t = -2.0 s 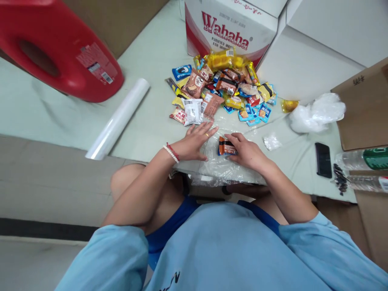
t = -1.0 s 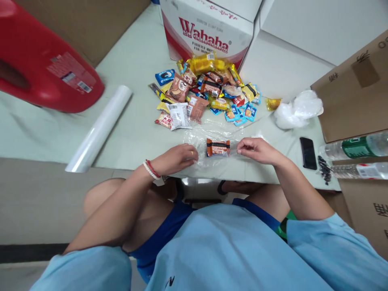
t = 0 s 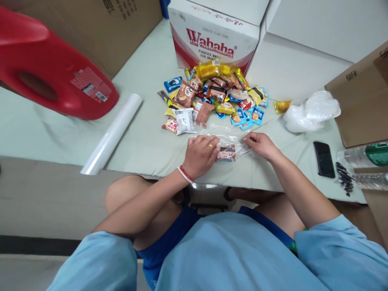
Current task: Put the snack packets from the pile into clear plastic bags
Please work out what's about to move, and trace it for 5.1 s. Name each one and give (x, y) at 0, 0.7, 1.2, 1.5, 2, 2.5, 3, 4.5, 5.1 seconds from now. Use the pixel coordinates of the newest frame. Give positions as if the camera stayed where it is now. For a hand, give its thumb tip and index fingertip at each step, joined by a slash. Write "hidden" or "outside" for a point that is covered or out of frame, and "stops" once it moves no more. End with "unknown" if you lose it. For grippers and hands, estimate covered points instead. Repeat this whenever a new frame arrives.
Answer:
orange-brown snack packet with black stripe and blue underside: (226, 152) (220, 150) (224, 152) (218, 152) (218, 151) (228, 155) (228, 151) (272, 145) (326, 94)
clear plastic bag: (229, 147) (225, 143) (232, 149) (219, 151) (214, 151) (228, 154) (231, 153) (271, 144) (326, 93)
left hand: (219, 149)/(222, 141) (205, 135)/(208, 129) (220, 149)/(220, 151) (210, 145)/(210, 149) (202, 149)/(200, 140) (221, 153)/(228, 144) (226, 151)/(223, 136) (228, 153)/(225, 145) (230, 154)/(232, 154)
right hand: (243, 139)/(246, 144) (236, 130)/(235, 126) (228, 129)/(226, 131) (229, 156)/(216, 153) (227, 157)/(213, 156) (229, 164)/(218, 162) (239, 153)/(242, 146) (275, 152)/(285, 142) (353, 90)/(342, 97)

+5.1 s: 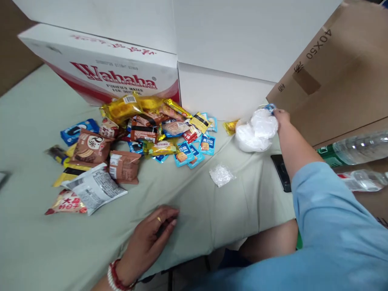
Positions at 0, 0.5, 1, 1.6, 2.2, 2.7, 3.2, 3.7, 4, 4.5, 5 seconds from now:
clear plastic bag: (222, 175) (222, 175) (210, 178) (169, 204) (162, 207) (163, 202) (174, 210) (166, 211) (154, 201) (165, 208) (173, 211)
left hand: (175, 221)/(181, 216) (173, 224)/(181, 218) (170, 220)/(175, 212) (146, 226)/(143, 223) (133, 223)/(131, 218) (142, 224)/(140, 221) (160, 226)/(166, 224) (149, 213)/(143, 214) (117, 206)/(108, 210) (123, 210)/(122, 206) (135, 200)/(126, 202)
right hand: (286, 103)/(281, 109) (293, 108)/(289, 109) (208, 177)/(213, 175) (177, 212)/(189, 199) (175, 225)/(188, 208) unknown

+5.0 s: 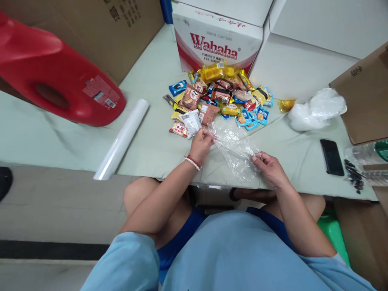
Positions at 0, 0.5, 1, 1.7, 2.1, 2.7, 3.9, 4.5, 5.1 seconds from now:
clear plastic bag: (235, 150) (238, 151) (229, 142) (236, 148) (227, 146) (240, 169) (239, 163) stops
left hand: (214, 135)/(209, 135) (234, 153)/(236, 154) (244, 153)/(237, 154) (210, 144)/(206, 145) (196, 140)/(190, 139) (212, 153)/(222, 144) (214, 152)/(217, 140) (218, 137)/(213, 150) (231, 151)/(231, 142)
right hand: (253, 155)/(254, 159) (257, 151)/(255, 150) (242, 160)/(238, 159) (261, 149)/(263, 153) (262, 155)/(264, 157) (266, 163)/(265, 163) (260, 129)/(260, 126) (226, 183)/(219, 178) (227, 197)/(218, 191)

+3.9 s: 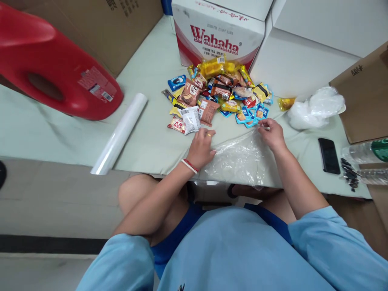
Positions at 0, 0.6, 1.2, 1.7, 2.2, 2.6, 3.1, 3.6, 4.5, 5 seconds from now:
clear plastic bag: (238, 160) (240, 156) (239, 159) (229, 157) (228, 156) (228, 158) (229, 158) (226, 157) (230, 155) (230, 144)
orange-brown snack packet with black stripe: (221, 92) (221, 92) (221, 92) (221, 92) (221, 92) (221, 92) (219, 91) (224, 149) (230, 146) (230, 146)
left hand: (213, 149)/(216, 137) (217, 134)/(212, 147) (229, 148)/(230, 139) (219, 147)/(217, 133) (217, 147)/(216, 133) (216, 145)/(216, 132) (216, 143)/(216, 131) (214, 144)/(213, 131) (202, 184)/(212, 174) (207, 139)/(202, 145)
right hand: (259, 127)/(259, 124) (224, 180)/(217, 175) (225, 194)/(217, 187) (241, 149)/(238, 141) unknown

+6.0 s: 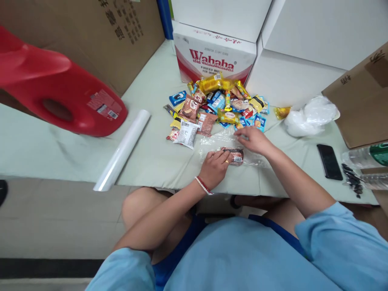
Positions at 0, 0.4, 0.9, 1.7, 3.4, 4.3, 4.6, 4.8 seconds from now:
clear plastic bag: (230, 151) (232, 150) (222, 156) (232, 156) (243, 162) (362, 127) (340, 108) (337, 111)
orange-brown snack packet with black stripe: (233, 158) (235, 158) (227, 156) (231, 156) (242, 163) (358, 128) (339, 109) (337, 112)
orange-brown snack packet with black stripe: (234, 154) (235, 155) (227, 153) (231, 154) (242, 160) (358, 126) (339, 107) (336, 109)
left hand: (228, 162)/(233, 156) (230, 162)/(234, 158) (205, 148)/(211, 148) (227, 151)/(231, 148) (239, 175)/(244, 161) (212, 175)/(218, 165) stops
right hand: (234, 141)/(229, 137) (233, 135)/(232, 136) (231, 163)/(221, 159) (231, 170)/(222, 165) (245, 153)/(241, 153) (359, 123)/(351, 128) (338, 106)/(331, 108) (332, 109)/(326, 112)

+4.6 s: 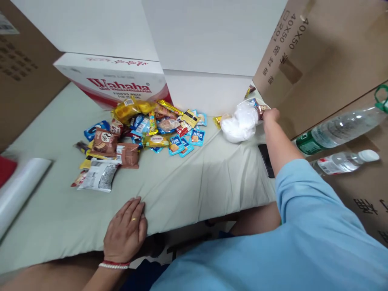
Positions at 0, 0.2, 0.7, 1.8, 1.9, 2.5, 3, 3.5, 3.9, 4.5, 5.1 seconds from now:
clear plastic bag: hidden hidden hidden (182, 215) (183, 218) (179, 228) (176, 235) (178, 225) (170, 224) (177, 223) (175, 219)
left hand: (143, 215)/(147, 200) (143, 216)/(148, 200) (144, 216)/(149, 201) (182, 228)/(183, 228) (178, 226)/(181, 227) (180, 241)/(179, 240) (154, 239)/(158, 236) (164, 232)/(163, 232) (150, 225)/(147, 225) (182, 234)/(179, 227) (135, 214)/(137, 216)
right hand: (269, 105)/(266, 107) (266, 108)/(264, 111) (254, 106)/(251, 101) (184, 212)/(195, 210) (184, 214)/(195, 211) (180, 235)/(184, 220) (184, 225)/(191, 222) (190, 219)/(193, 210) (182, 220)/(191, 213) (181, 223)/(186, 214) (207, 211)/(210, 205)

